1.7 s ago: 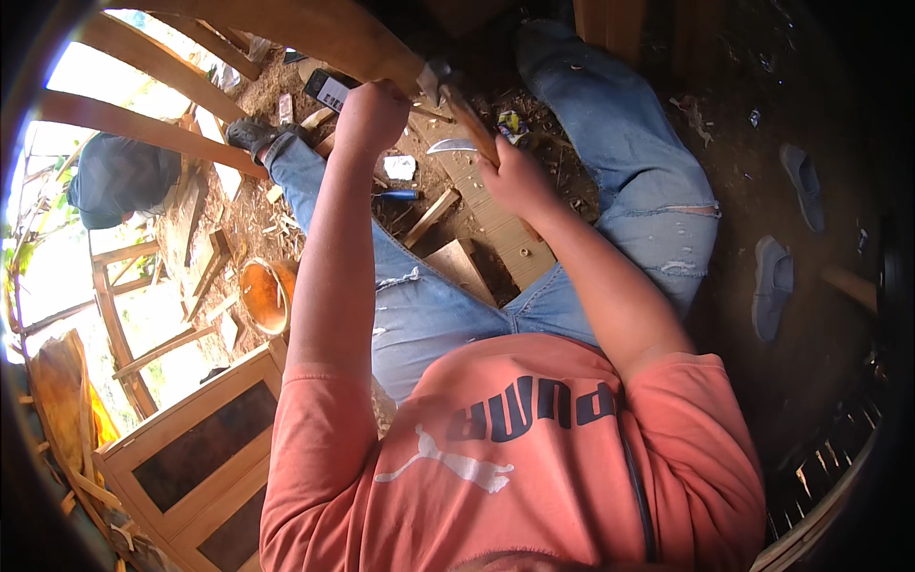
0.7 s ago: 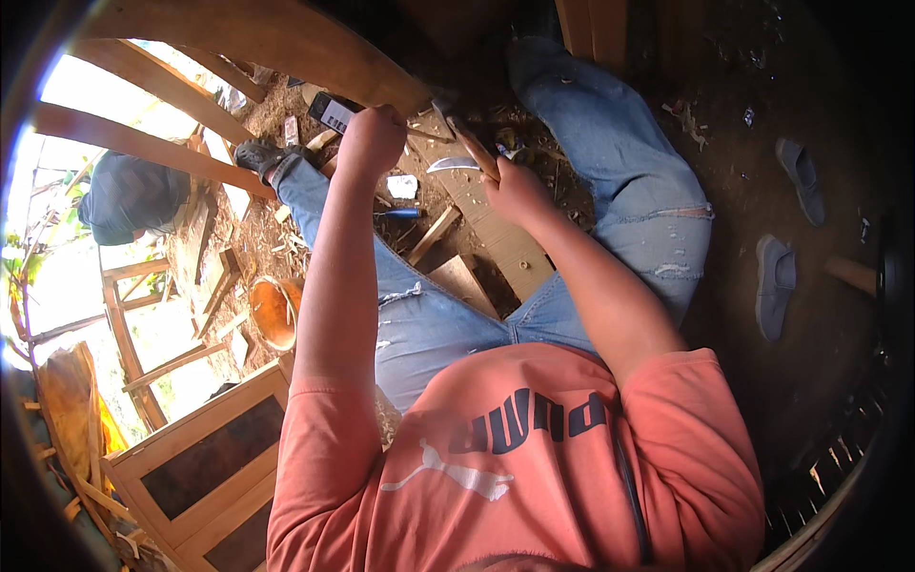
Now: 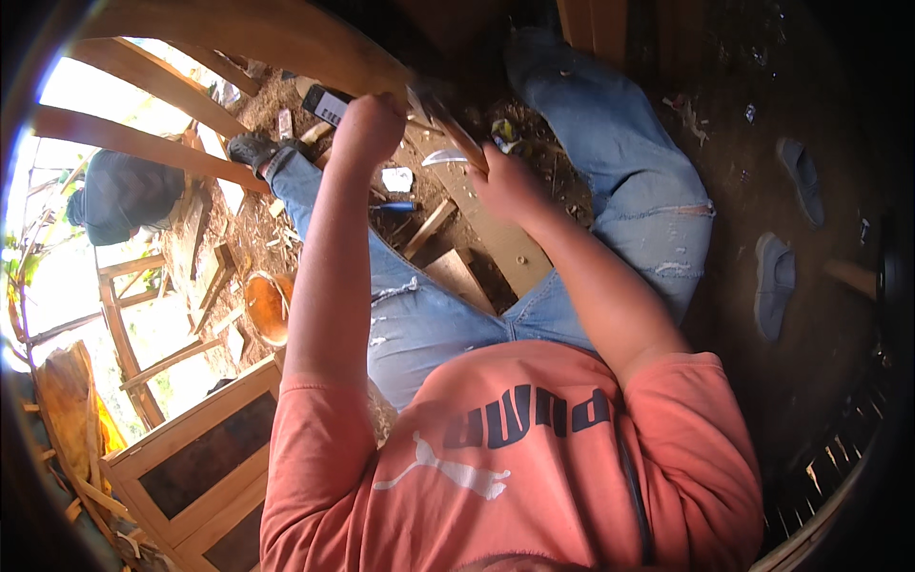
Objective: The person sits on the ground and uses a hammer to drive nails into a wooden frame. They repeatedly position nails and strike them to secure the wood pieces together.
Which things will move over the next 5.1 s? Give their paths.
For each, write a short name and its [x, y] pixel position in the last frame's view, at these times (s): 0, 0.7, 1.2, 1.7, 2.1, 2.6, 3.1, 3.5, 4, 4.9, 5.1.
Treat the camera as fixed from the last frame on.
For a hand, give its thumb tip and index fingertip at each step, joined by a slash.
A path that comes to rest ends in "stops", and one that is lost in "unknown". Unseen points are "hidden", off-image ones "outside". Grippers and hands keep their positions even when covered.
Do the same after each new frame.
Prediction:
left hand: [394, 115]/[395, 115] [399, 114]/[398, 116] [400, 107]/[391, 110] [401, 106]/[392, 112] [402, 108]/[389, 111] [408, 107]/[393, 113] [405, 106]/[391, 115] [397, 126]/[393, 124] [405, 114]/[394, 113] [417, 112]/[401, 115] [422, 114]/[403, 116]

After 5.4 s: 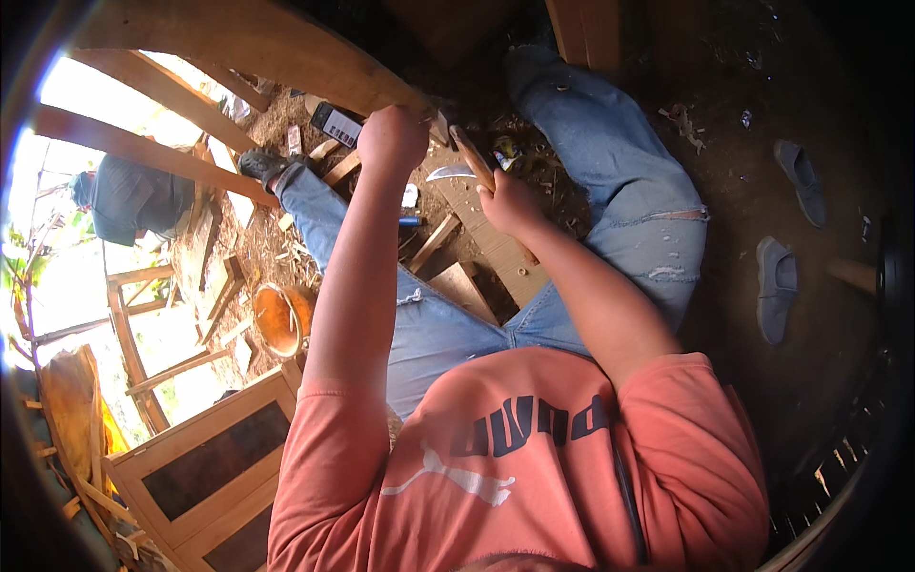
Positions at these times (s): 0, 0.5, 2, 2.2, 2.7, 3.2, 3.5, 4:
left hand: [427, 120]/[410, 123] [416, 127]/[404, 131] [409, 133]/[416, 129] [406, 135]/[415, 132] [400, 145]/[410, 141] [404, 131]/[407, 130] [412, 129]/[415, 128] [409, 129]/[404, 132]

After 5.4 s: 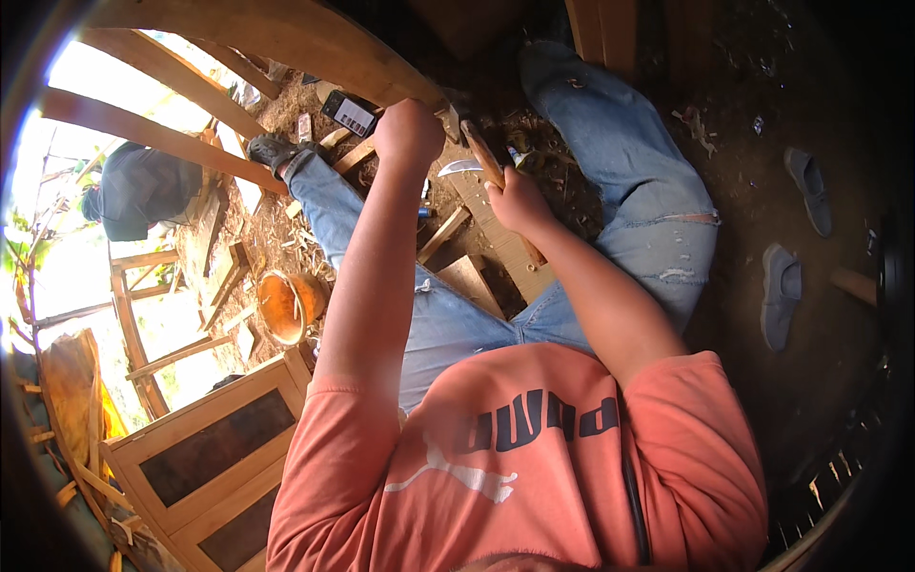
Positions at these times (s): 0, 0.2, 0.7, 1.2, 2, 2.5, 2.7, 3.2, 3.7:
hammer with wooden handle: [482, 153] [478, 150] [476, 149] [479, 151] [473, 155] [480, 154] [478, 204] [526, 267] [516, 265]
thin wooden stick: hidden hidden [438, 131] [437, 130] [425, 142] [385, 203] [377, 202] [435, 200] [446, 195]
left hand: [427, 123]/[421, 123] [425, 127]/[417, 130] [420, 119]/[402, 125] [421, 118]/[403, 125] [401, 147]/[395, 144] [364, 233]/[362, 227] [359, 238]/[355, 230] [410, 237]/[412, 225] [419, 223]/[427, 215]
right hand: [488, 181]/[504, 178] [480, 184]/[497, 183] [481, 184]/[498, 180] [484, 182]/[499, 175] [485, 190]/[498, 181] [496, 184]/[510, 175] [510, 226]/[520, 202] [565, 283]/[574, 264] [512, 173]/[512, 145]

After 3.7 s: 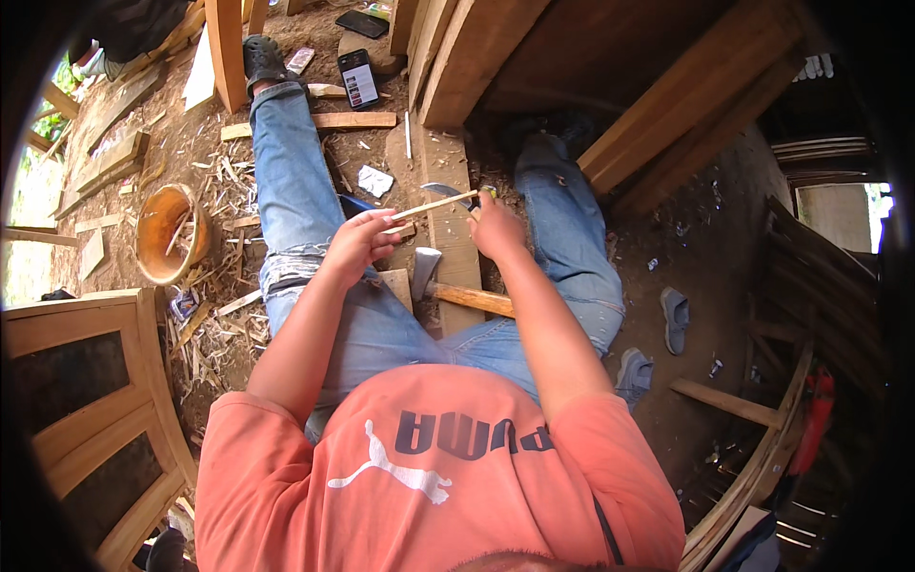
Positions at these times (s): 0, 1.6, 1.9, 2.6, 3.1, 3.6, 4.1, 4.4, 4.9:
thin wooden stick: [425, 207] [431, 223] [430, 224] [429, 222] [427, 225] [427, 227] [415, 203] [443, 194] [454, 192]
curved knife with wooden handle: [465, 197] [458, 208] [453, 210] [450, 210] [448, 214] [450, 211] [453, 210] [453, 214] [465, 224]
left hand: [387, 219]/[392, 215] [427, 230]/[419, 252] [428, 231]/[419, 249] [426, 230]/[421, 253] [424, 234]/[416, 250] [423, 236]/[421, 250] [407, 212]/[401, 195] [437, 195]/[439, 182] [450, 177]/[450, 171]
right hand: [475, 219]/[486, 197] [467, 216]/[481, 232] [463, 215]/[479, 232] [458, 214]/[476, 230] [455, 218]/[476, 230] [456, 215]/[479, 228] [456, 212]/[471, 240] [458, 219]/[466, 233] [461, 251]/[467, 228]

